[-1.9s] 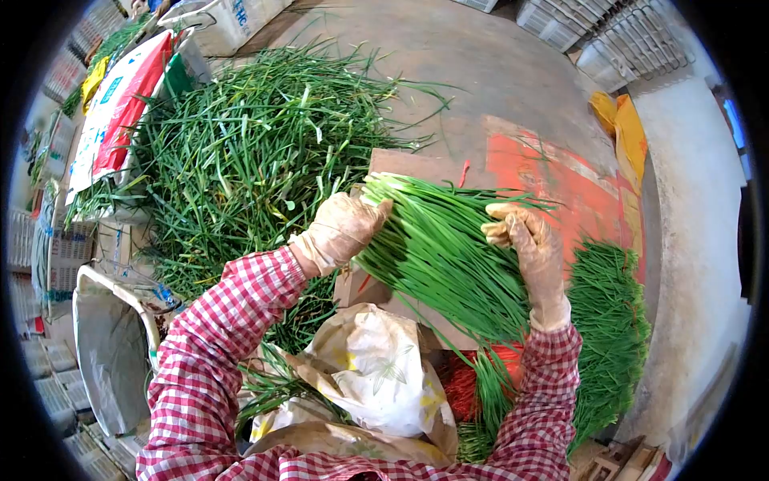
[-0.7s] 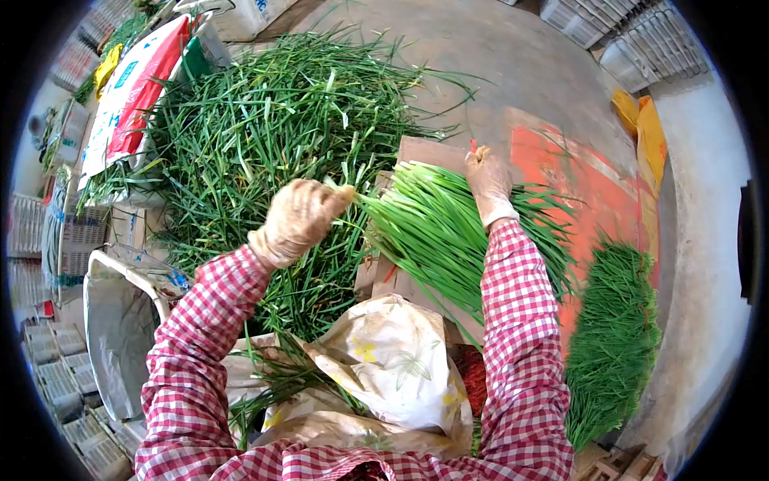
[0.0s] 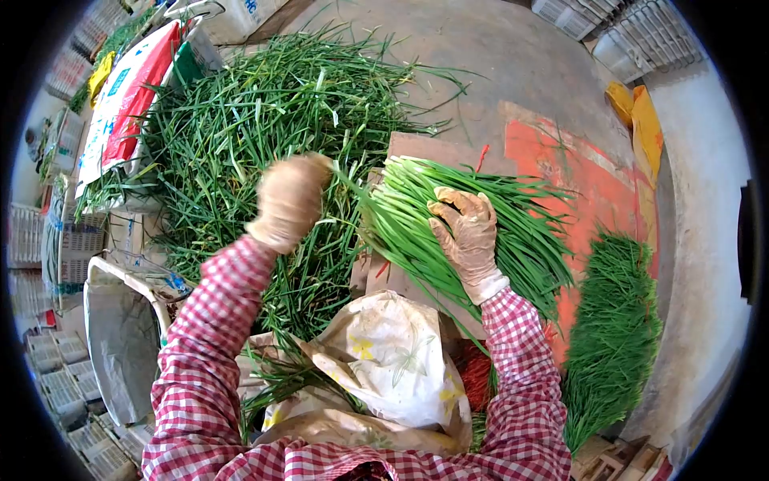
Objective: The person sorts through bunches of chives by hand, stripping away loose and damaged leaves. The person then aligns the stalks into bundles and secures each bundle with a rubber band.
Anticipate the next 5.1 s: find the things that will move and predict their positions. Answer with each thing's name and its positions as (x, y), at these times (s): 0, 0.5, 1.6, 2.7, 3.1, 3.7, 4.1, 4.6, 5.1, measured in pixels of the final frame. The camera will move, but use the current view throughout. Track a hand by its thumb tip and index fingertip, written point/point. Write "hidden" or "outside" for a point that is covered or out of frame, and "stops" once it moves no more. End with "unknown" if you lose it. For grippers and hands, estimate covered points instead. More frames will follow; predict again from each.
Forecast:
bundle of green chives: (457, 231) (450, 233) (454, 231) (451, 232) (456, 229) (456, 229) (453, 250) (457, 246) (458, 243)
red tie band: (483, 158) (483, 158) (483, 158) (483, 158) (483, 156) (476, 140) (444, 192) (436, 204) (437, 196)
left hand: (307, 181)/(314, 162) (338, 262)/(369, 250) (407, 287)/(421, 270) (377, 278)/(399, 266) (400, 297)/(415, 283) (419, 287)/(423, 284) (454, 301)/(462, 294) (441, 224)/(445, 228) (444, 209)/(449, 216)
right hand: (430, 222)/(434, 207) (433, 218)/(436, 205) (434, 217)/(438, 201) (435, 216)/(437, 201) (464, 196)/(469, 168) (472, 151)/(478, 158) (441, 201)/(444, 206) (438, 201)/(433, 198) (443, 203)/(434, 198)

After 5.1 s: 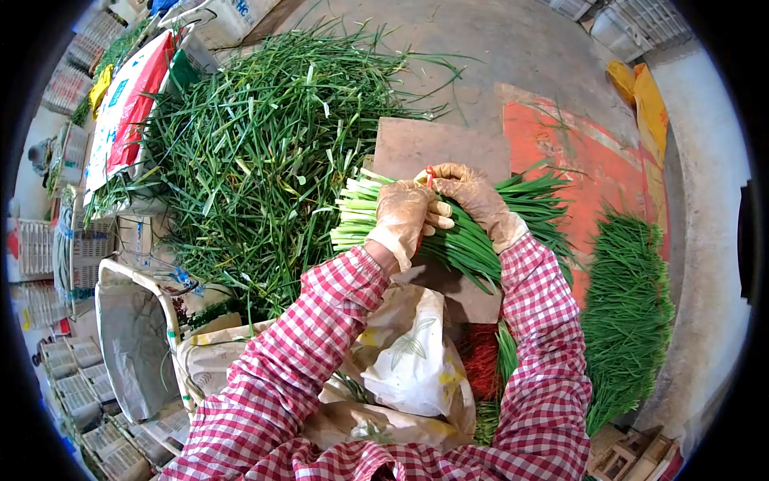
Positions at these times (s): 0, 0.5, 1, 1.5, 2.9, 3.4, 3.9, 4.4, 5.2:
bundle of green chives: (449, 221) (447, 220) (451, 223) (461, 225) (467, 201) (464, 219) (547, 157) (544, 145) (489, 214)
red tie band: (430, 178) (428, 181) (430, 202) (431, 225) (415, 219) (420, 236) hidden hidden (422, 213)
left hand: (431, 187)/(438, 195) (435, 187)/(438, 193) (439, 189)/(439, 195) (419, 262)/(411, 166) (415, 164)/(402, 184) (413, 191)/(421, 198) (394, 150)/(440, 141) (392, 150)/(433, 153) (411, 157)/(431, 140)
right hand: (431, 182)/(424, 178) (433, 187)/(425, 181) (434, 189)/(428, 192) (444, 190)/(439, 191) (489, 207)/(485, 189) (388, 261)/(395, 249) (452, 238)/(448, 219) (438, 222)/(436, 210) (437, 232)/(432, 221)

